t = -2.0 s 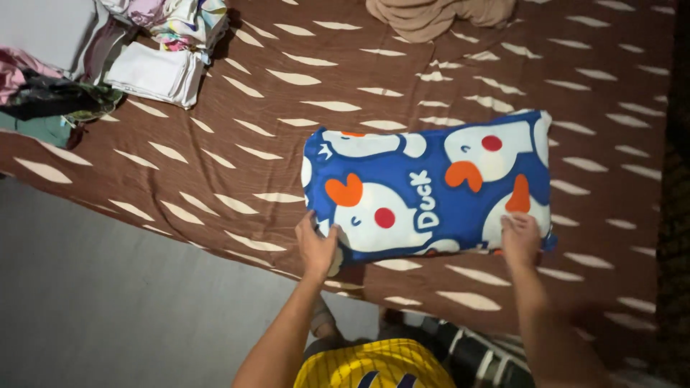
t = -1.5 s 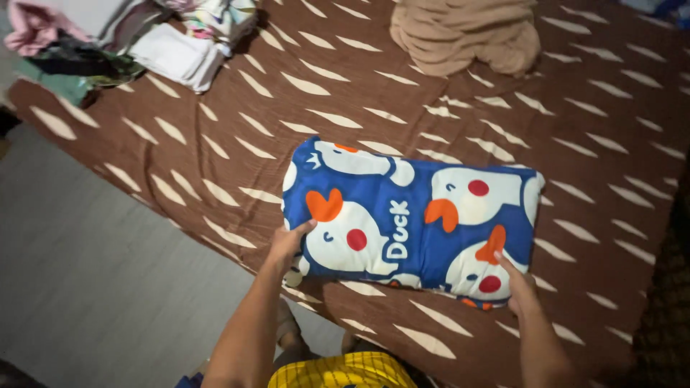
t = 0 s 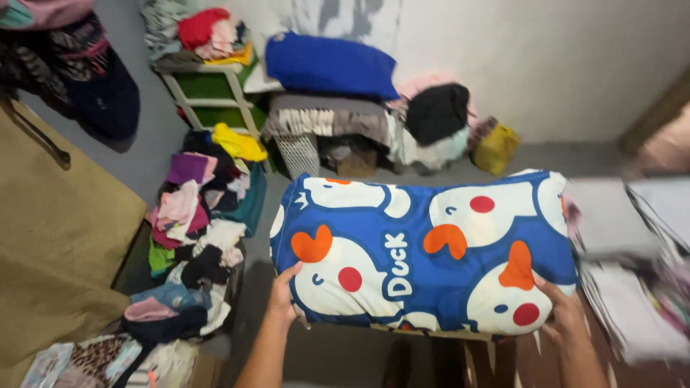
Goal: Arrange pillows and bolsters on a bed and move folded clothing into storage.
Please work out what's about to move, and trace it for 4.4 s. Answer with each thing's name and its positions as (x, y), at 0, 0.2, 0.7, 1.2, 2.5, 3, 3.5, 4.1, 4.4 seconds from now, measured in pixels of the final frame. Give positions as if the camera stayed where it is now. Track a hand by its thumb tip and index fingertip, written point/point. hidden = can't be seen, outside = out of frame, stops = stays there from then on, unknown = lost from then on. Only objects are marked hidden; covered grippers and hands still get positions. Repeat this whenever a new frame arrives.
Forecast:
blue duck-print pillow: (423, 253) (406, 210) (365, 130) (331, 75) (322, 33) (311, 27) (311, 27) hidden hidden
left hand: (299, 264)/(308, 257) (298, 224)/(305, 219) (279, 154)/(282, 152) (259, 92)/(263, 95) (277, 33)/(269, 23) (304, 39)/(301, 27) (357, 93)/(364, 93) (488, 232)/(503, 240) (575, 346)/(592, 361)
right hand: (537, 280)/(538, 264) (504, 219)/(503, 210) (445, 131)/(448, 128) (400, 82)/(407, 82) (378, 51)/(389, 53) (379, 41)/(382, 42) (421, 100)/(421, 97) (558, 321)/(560, 303) outside

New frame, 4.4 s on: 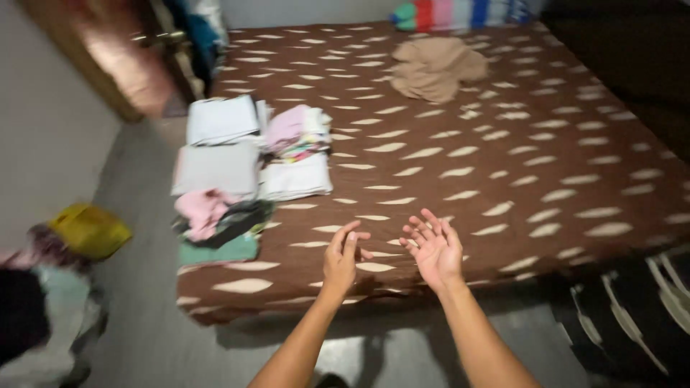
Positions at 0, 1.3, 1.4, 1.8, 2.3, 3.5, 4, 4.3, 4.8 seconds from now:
tan blanket: (437, 68) (437, 68) (437, 68) (437, 68) (437, 68) (449, 115) (457, 153) (464, 162) (433, 190)
left hand: (352, 235)/(358, 224) (456, 122)/(456, 119) (459, 114)/(457, 111) (447, 105)/(437, 101) (414, 128)/(411, 118) (436, 145)/(442, 156) (469, 184)/(469, 189) (496, 207)/(482, 192) (397, 242)/(388, 244)
right hand: (444, 222)/(422, 213) (491, 117)/(476, 119) (491, 108)/(477, 110) (456, 99)/(453, 97) (430, 89)/(429, 65) (468, 164)/(458, 156) (510, 168)/(497, 179) (475, 175)/(459, 185) (436, 209)/(424, 199)

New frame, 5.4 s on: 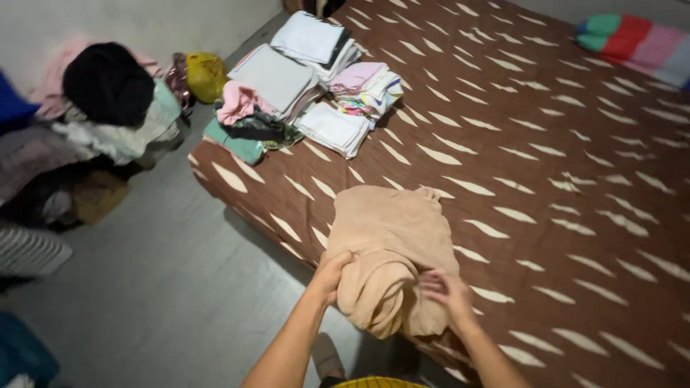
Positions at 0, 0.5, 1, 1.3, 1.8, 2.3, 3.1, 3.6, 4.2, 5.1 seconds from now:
tan blanket: (390, 257) (403, 257) (295, 305) (212, 324) (91, 321) outside outside outside outside outside
left hand: (356, 255)/(366, 250) (378, 274)/(395, 248) (231, 351)/(245, 314) outside/(147, 363) outside/(45, 375) outside outside outside outside outside
right hand: (443, 273)/(431, 274) (420, 244)/(406, 249) (313, 249)/(297, 255) (249, 258)/(230, 267) (141, 236)/(121, 242) (18, 145)/outside outside outside outside outside

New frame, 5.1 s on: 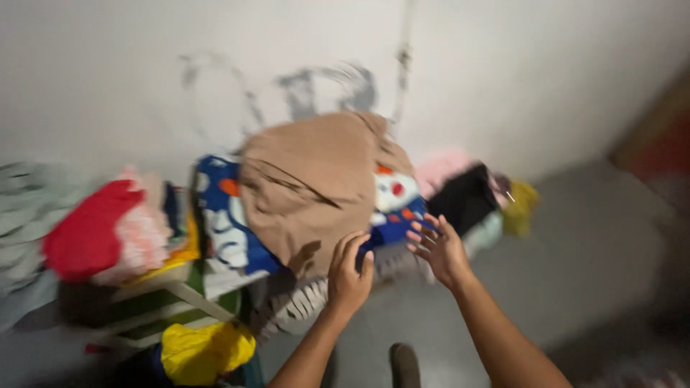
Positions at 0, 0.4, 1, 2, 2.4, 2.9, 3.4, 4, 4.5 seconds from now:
left hand: (369, 252)/(364, 235) outside/(571, 366) unknown
right hand: (444, 218)/(426, 217) (653, 375)/(597, 341) outside unknown

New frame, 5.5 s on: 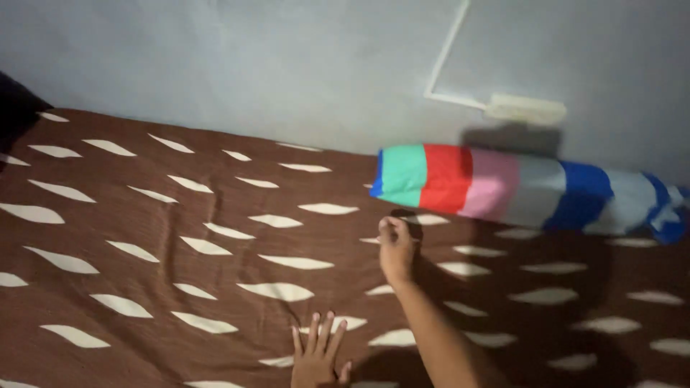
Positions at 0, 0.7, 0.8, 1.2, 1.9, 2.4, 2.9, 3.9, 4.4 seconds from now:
multicolored striped bolster: (528, 191) (528, 191) (528, 191) (526, 195) (492, 341) outside outside outside outside
left hand: (348, 364)/(341, 322) (346, 359)/(336, 318) (346, 362)/(336, 319) (345, 364)/(338, 322) outside outside outside outside unknown
right hand: (383, 223)/(384, 222) (379, 185)/(377, 203) (379, 183)/(375, 199) (387, 245)/(383, 248) outside outside outside outside outside

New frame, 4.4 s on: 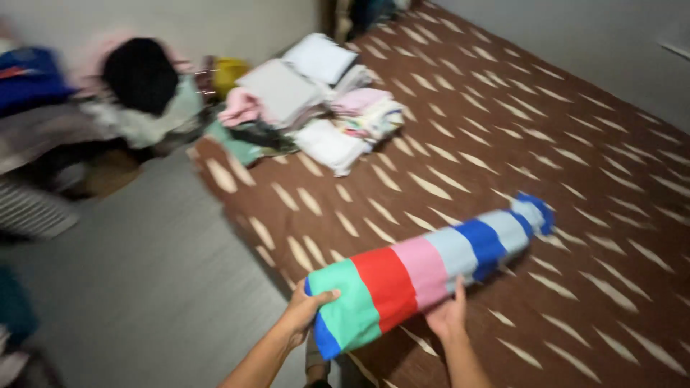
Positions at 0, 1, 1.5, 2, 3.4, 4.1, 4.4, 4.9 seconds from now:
multicolored striped bolster: (433, 266) (29, 282) outside outside outside outside outside hidden
left hand: (336, 293)/(330, 277) outside outside outside outside outside outside (49, 151)/(69, 145)
right hand: (459, 277)/(434, 274) (132, 237)/(129, 233) (27, 241)/(24, 248) outside outside outside outside (87, 165)/(97, 161)

